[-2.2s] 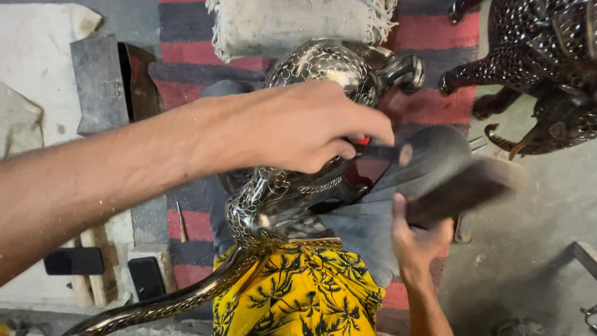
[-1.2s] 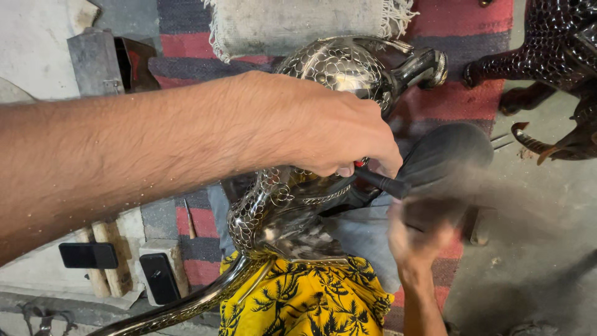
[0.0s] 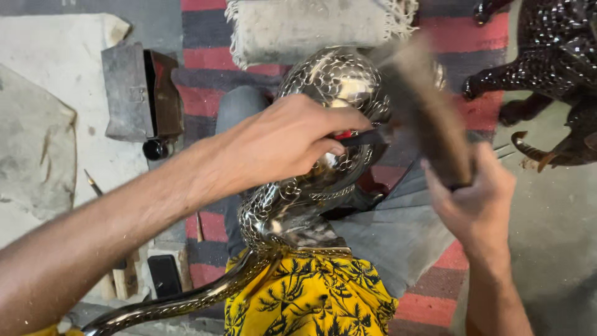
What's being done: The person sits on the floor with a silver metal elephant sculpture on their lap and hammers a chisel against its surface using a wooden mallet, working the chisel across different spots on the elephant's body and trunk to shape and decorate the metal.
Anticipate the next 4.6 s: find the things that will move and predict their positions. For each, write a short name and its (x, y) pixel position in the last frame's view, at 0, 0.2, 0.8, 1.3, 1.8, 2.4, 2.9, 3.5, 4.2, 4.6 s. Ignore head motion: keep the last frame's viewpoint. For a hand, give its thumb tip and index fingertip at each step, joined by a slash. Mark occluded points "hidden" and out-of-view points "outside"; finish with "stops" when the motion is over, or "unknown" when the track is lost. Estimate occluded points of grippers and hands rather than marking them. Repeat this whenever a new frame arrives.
dark metal chisel with red band: (362, 138) (356, 135) (344, 133) (314, 120) (328, 117) (300, 125) (271, 92) (245, 96) (285, 92) (302, 99)
wooden mallet stick: (427, 117) (537, 91) (370, 90) (490, 63) (486, 173) (423, 184) (394, 79) (272, 55) (424, 75) (469, 143)
silver engraved elephant sculpture: (319, 166) (319, 166) (319, 166) (319, 166) (296, 152) (265, 145) (240, 145) stops
left hand: (344, 151)/(369, 126) (341, 149)/(361, 117) (336, 151)/(340, 117) (321, 143)/(317, 104) (304, 122)/(338, 103) (268, 116)/(312, 116) (259, 103)/(276, 75) (250, 113)/(245, 81) (266, 112)/(286, 76) (268, 101)/(310, 84)
right hand: (430, 166)/(451, 158) (447, 143)/(467, 146) (448, 133)/(467, 96) (457, 129)/(478, 71) (412, 183)/(420, 186) (375, 169)/(383, 177) (405, 132)/(422, 130) (368, 74)/(363, 32) (360, 110)/(376, 91) (412, 139)/(418, 149)

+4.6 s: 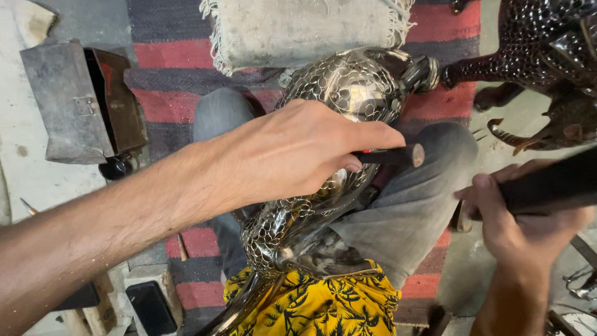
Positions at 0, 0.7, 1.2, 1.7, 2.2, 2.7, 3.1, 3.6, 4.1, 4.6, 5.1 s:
dark metal chisel with red band: (387, 157) (366, 194) (342, 194) (338, 180) (294, 151) (339, 158) (358, 162) (352, 177) (336, 200) (329, 201) (333, 180)
wooden mallet stick: (550, 185) (488, 246) (469, 261) (441, 176) (488, 90) (475, 174) (503, 189) (443, 186) (467, 254) (474, 255) (483, 233)
left hand: (335, 155)/(399, 141) (318, 175)/(368, 187) (307, 176)/(359, 191) (294, 161)/(354, 166) (289, 174)/(298, 131) (319, 175)/(351, 139) (307, 161)/(363, 149) (294, 163)/(360, 161) (299, 181)/(343, 191) (290, 181)/(333, 194) (288, 165)/(347, 170)
right hand: (476, 175)/(484, 186) (417, 213)/(438, 222) (407, 212)/(432, 221) (408, 197)/(429, 192) (428, 140)/(443, 124) (410, 198)/(429, 185) (445, 192)/(461, 190) (417, 204)/(429, 206) (385, 209)/(400, 218) (395, 211)/(404, 219) (420, 209)/(430, 213)

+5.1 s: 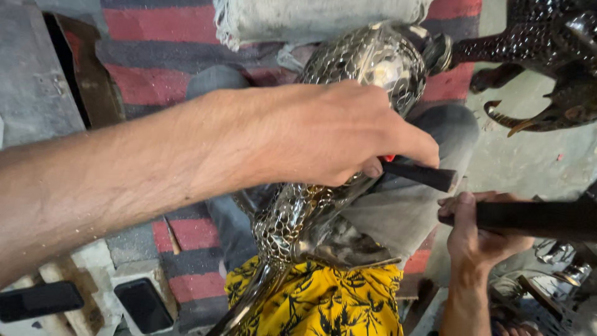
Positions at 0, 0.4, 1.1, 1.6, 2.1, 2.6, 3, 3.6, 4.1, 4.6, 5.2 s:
dark metal chisel with red band: (418, 174) (405, 176) (370, 166) (320, 165) (379, 175) (407, 182) (407, 203) (390, 220) (364, 202) (339, 200) (285, 178)
wooden mallet stick: (532, 219) (518, 157) (536, 81) (371, 90) (470, 62) outside (528, 193) (467, 219) (558, 246) (437, 159) (327, 115)
left hand: (359, 157)/(435, 162) (347, 164)/(422, 162) (352, 188)/(367, 146) (330, 191)/(324, 165) (364, 203)/(381, 149) (377, 199)/(422, 163) (358, 199)/(419, 190) (341, 202)/(391, 210) (331, 208)/(376, 189) (321, 210)/(354, 176) (289, 207)/(289, 176)
right hand: (461, 196)/(472, 200) (467, 188)/(492, 195) (507, 163)/(537, 129) (524, 153)/(552, 103) (487, 192)/(514, 147) (509, 195)/(514, 210) (454, 209)/(479, 218) (432, 220)/(452, 217) (481, 213)/(492, 224) (459, 203)/(488, 174) (454, 168)/(449, 120)

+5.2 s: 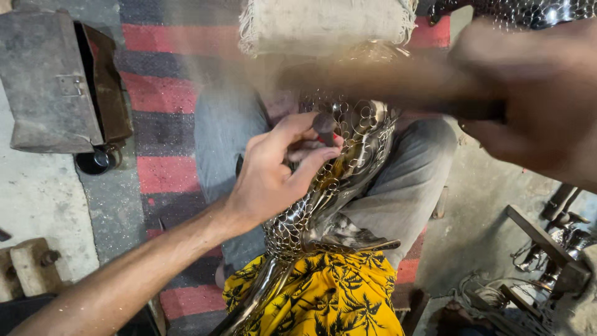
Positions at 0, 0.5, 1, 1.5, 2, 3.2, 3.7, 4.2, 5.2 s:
dark metal chisel with red band: (326, 131) (318, 138) (390, 129) (399, 136) (405, 162) (369, 151) (332, 143) (385, 135) (399, 152)
wooden mallet stick: (359, 82) (329, 99) (543, 95) (546, 125) (517, 172) (496, 100) (359, 84) (531, 98) (530, 107)
left hand: (328, 154)/(328, 129) (333, 152)/(334, 133) (371, 152)/(391, 111) (378, 154)/(405, 116) (359, 156)/(408, 148) (351, 169)/(365, 137) (338, 168)/(336, 142) (370, 158)/(382, 121) (379, 173)/(398, 136)
right hand: (450, 115)/(447, 78) (463, 117)/(453, 84) (476, 158)/(488, 148) (473, 152)/(489, 137) (448, 182)/(460, 187) (469, 162)/(494, 147) (461, 129)/(471, 100) (475, 162)/(476, 148) (481, 158)/(510, 151)

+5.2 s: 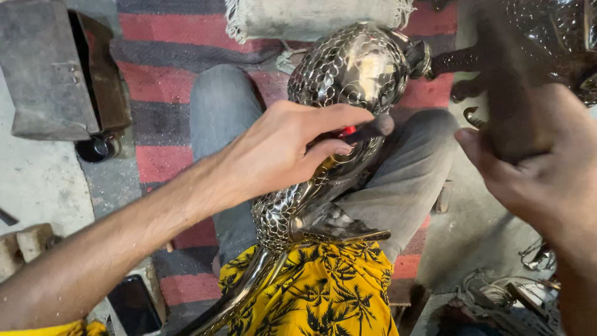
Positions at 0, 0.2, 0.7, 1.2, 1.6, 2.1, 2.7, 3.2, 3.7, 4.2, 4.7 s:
dark metal chisel with red band: (366, 131) (369, 142) (370, 169) (358, 192) (158, 169) hidden hidden hidden hidden (271, 185) (387, 156)
wooden mallet stick: (508, 84) (433, 105) (514, 181) (463, 247) (486, 150) (464, 152) (466, 151) (469, 151) (470, 154) (456, 165) (457, 158)
left hand: (345, 153)/(364, 114) (348, 158)/(382, 125) (336, 164)/(377, 160) (322, 167)/(368, 187) (183, 168)/(171, 167) (264, 268)/(268, 279) (259, 277)/(264, 287) (276, 260)/(282, 270) (214, 255)/(224, 260) (271, 222)/(270, 199) (405, 177)/(383, 131)
right hand: (457, 140)/(488, 133) (447, 162)/(472, 153) (417, 181)/(432, 192) (416, 188)/(433, 197) (425, 183)/(436, 186) (425, 194)/(434, 194) (434, 191)/(440, 191) (440, 189)/(447, 191) (433, 192)/(443, 193) (418, 202)/(431, 196) (422, 196)/(435, 187)

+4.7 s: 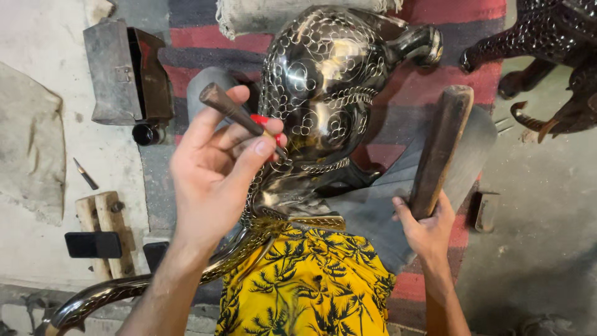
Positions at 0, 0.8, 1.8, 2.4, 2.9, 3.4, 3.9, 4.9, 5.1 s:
dark metal chisel with red band: (243, 118) (284, 106) (267, 116) (238, 100) (248, 89) (254, 79) (266, 95) (297, 144) (294, 155)
wooden mallet stick: (440, 152) (481, 130) (325, 89) (312, 24) (275, 14) outside (269, 50) (453, 119) (476, 174)
left hand: (264, 143)/(243, 93) (279, 123)/(284, 87) (265, 124)/(270, 96) (250, 118)/(239, 91) (254, 109)/(244, 75) (255, 102)/(248, 67) (265, 114)/(258, 79) (279, 151)/(300, 129) (267, 147)/(297, 141)
right hand: (395, 196)/(412, 186) (421, 155)/(435, 151) (405, 121)/(422, 83) (362, 71)/(341, 18) (303, 69)/(278, 15) (350, 39)/(360, 32) (367, 64)/(354, 25) (394, 151)/(418, 143) (395, 166)/(415, 165)

